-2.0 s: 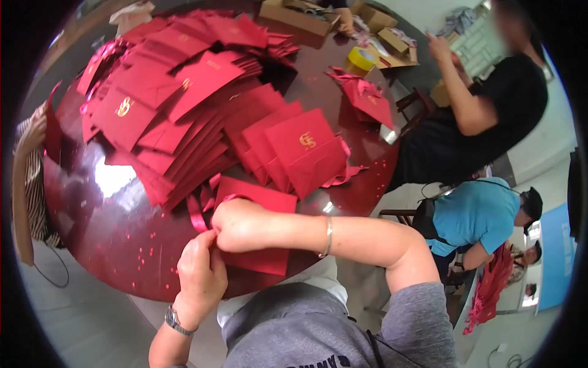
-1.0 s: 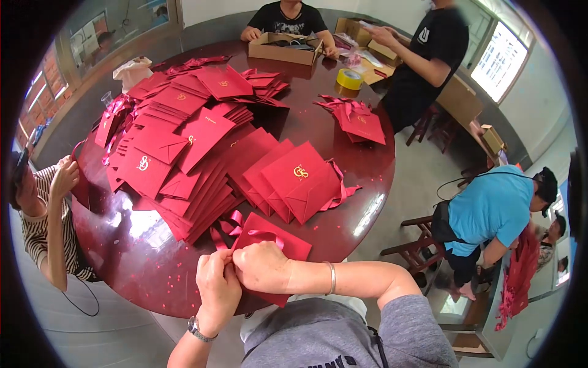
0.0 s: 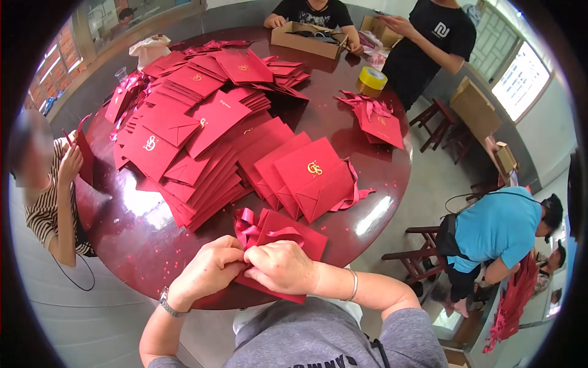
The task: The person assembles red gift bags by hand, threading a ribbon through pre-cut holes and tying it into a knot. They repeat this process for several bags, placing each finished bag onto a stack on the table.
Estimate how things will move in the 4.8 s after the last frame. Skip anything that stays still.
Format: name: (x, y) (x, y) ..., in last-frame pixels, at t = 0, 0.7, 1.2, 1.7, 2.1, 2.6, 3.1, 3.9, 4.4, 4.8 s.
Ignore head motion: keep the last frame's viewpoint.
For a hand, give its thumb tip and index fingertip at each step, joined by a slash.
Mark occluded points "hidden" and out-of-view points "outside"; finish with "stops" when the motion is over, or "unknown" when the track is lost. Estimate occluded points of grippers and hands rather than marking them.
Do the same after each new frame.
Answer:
red gift bag with gold logo: (283, 253) (271, 266) (264, 274) (262, 271) (277, 269) (277, 269) (277, 269) (290, 267) (289, 277) (316, 293)
pink satin ribbon: (243, 232) (240, 235) (238, 249) (238, 265) (236, 259) (233, 261) (233, 260) (222, 259) (212, 280) (302, 268)
left hand: (238, 263)/(240, 258) (231, 275)/(228, 274) (237, 275)/(239, 269) (219, 258)/(218, 254) (208, 242)/(208, 238) (189, 241)/(189, 239) (187, 239)/(184, 236) (273, 288)/(264, 256) (262, 265)/(257, 258) (296, 285)/(298, 283)
right hand: (249, 272)/(254, 260) (256, 274)/(261, 262) (256, 276)/(254, 265) (267, 279)/(256, 270) (287, 304)/(279, 287) (287, 304)/(280, 289) (287, 304)/(280, 290) (292, 306)/(286, 294) (302, 301)/(297, 292) (308, 260)/(315, 255)

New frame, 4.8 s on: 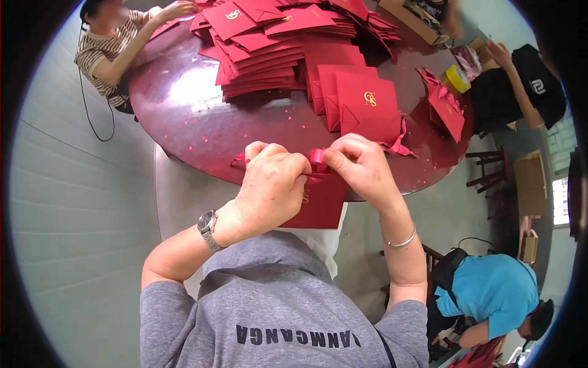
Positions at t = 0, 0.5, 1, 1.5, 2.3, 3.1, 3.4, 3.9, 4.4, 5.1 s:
red gift bag with gold logo: (312, 198) (326, 198) (338, 207) (342, 221) (366, 168) (456, 101) (447, 106) (438, 107) (439, 110) (436, 112)
pink satin ribbon: (314, 161) (313, 155) (328, 160) (332, 160) (339, 81) (439, 75) (431, 76) (432, 78) (440, 97) (429, 112)
stack of red gift bags with ribbon handles: (445, 108) (445, 108) (445, 108) (445, 108) (445, 108) (445, 108) (445, 108) (431, 116) (445, 100) (445, 102)
left hand: (298, 177)/(302, 175) (317, 182)/(318, 184) (327, 188)/(334, 190) (346, 198)/(348, 194) (339, 125)/(324, 126) (447, 95)/(428, 87) (442, 100)/(427, 93) (431, 94)/(428, 95) (427, 101)/(431, 86) (422, 109)/(423, 94)
right hand: (325, 155)/(334, 158) (332, 176)/(340, 175) (337, 176)/(340, 183) (352, 170)/(349, 183) (404, 237)/(397, 170) (461, 138)/(456, 137) (461, 125)/(460, 128) (449, 120)/(450, 117) (441, 124)/(453, 115) (439, 128)/(446, 119)

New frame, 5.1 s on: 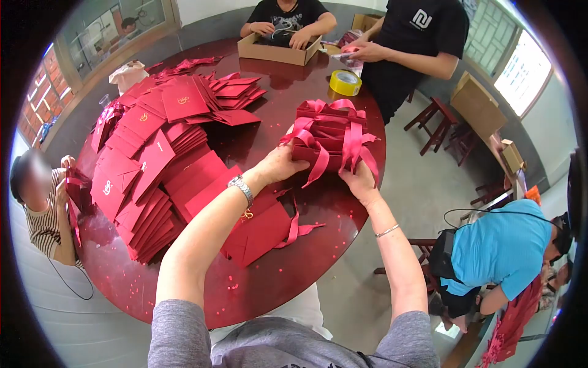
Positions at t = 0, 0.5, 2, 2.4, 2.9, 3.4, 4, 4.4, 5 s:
red gift bag with gold logo: (326, 155) (295, 93) (301, 140) stops
stack of red gift bags with ribbon handles: (329, 138) (295, 100) (301, 146) stops
red gift bag with gold logo: (254, 226) (254, 226) (254, 226) (254, 226) (254, 226) (254, 226) (250, 228) (209, 273) (216, 288)
pink satin ribbon: hidden hidden hidden hidden hidden hidden hidden (253, 249) (280, 240)
left hand: (307, 167)/(303, 146) (275, 97)/(276, 100) unknown
right hand: (338, 170)/(341, 154) (329, 95)/(326, 97) (370, 210)/(373, 197) (374, 248)/(379, 239) (364, 269)/(369, 260) unknown

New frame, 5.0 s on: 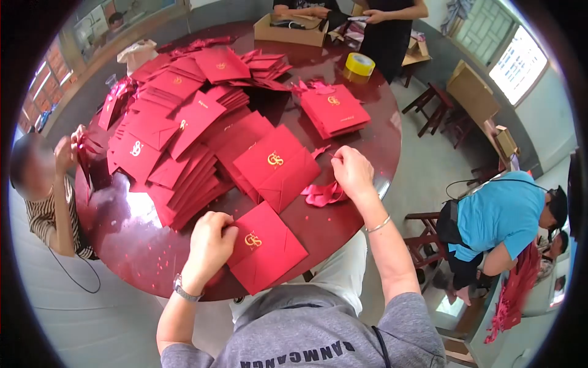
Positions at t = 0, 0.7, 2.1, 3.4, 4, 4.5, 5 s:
red gift bag with gold logo: (261, 247) (258, 248) (260, 252) (262, 256) (270, 257) stops
pink satin ribbon: (326, 191) (317, 203) (280, 201) (298, 192) (323, 198) (323, 199) (316, 203)
left hand: (232, 230)/(228, 222) (251, 225)/(246, 213) (255, 231)/(259, 224) (241, 229)/(243, 223) (246, 226)/(249, 219) (249, 229)/(255, 219) (246, 227)/(253, 226)
right hand: (334, 160)/(339, 157) (279, 237)/(279, 232) (269, 227)/(262, 220) (249, 222)/(258, 224) (257, 226)/(259, 223) (259, 228)/(261, 225) (258, 234)/(265, 231)

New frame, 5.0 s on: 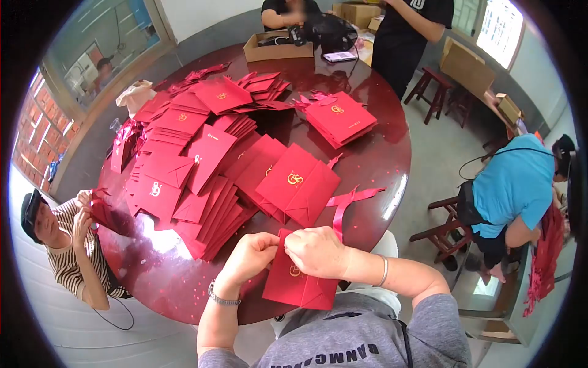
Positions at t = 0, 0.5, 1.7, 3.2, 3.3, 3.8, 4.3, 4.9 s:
pink satin ribbon: (340, 213) (338, 216) (333, 247) (327, 253) (318, 249) (297, 248) (296, 250) (309, 246)
left hand: (276, 248)/(283, 246) (275, 249)/(279, 246) (261, 243)/(265, 243) (264, 260)/(265, 258) (256, 258)/(258, 255) (227, 261)/(231, 255) (247, 280)/(239, 271) (266, 290)/(256, 291)
right hand: (289, 253)/(295, 249) (290, 256)/(295, 253) (287, 294)/(272, 280) (290, 288)/(278, 283) (289, 289)/(279, 284) (289, 290)/(279, 285) (290, 289)/(280, 286) (356, 244)/(346, 230)

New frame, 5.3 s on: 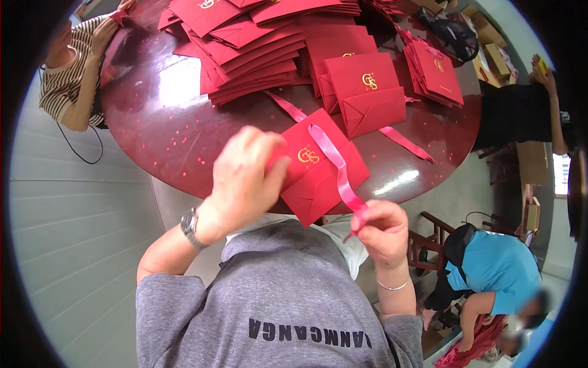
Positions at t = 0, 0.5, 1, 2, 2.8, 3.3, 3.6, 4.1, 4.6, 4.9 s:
red gift bag with gold logo: (314, 166) (303, 166) (304, 159) (299, 168) (294, 166) (292, 163) (290, 161) (305, 161) (305, 166) (303, 168)
pink satin ribbon: (338, 166) (330, 159) (324, 146) (325, 140) (321, 138) (313, 133) (309, 132) (306, 138) (298, 141) (292, 142)
left hand: (283, 161)/(278, 153) (290, 213)/(292, 207) (266, 166)/(261, 147) (269, 167)/(278, 153) (268, 165)/(269, 148) (266, 166)/(267, 148) (263, 168)/(264, 152) (264, 155)/(263, 139) (258, 171)/(261, 153) (255, 174)/(262, 157)
right hand: (355, 237)/(358, 219) (322, 219)/(325, 204) (289, 204)/(290, 197) (293, 173)/(292, 166) (289, 171)/(291, 167) (283, 169)/(281, 164) (282, 166)/(280, 162) (276, 184)/(269, 172) (275, 187)/(270, 176) (277, 188)/(270, 178)

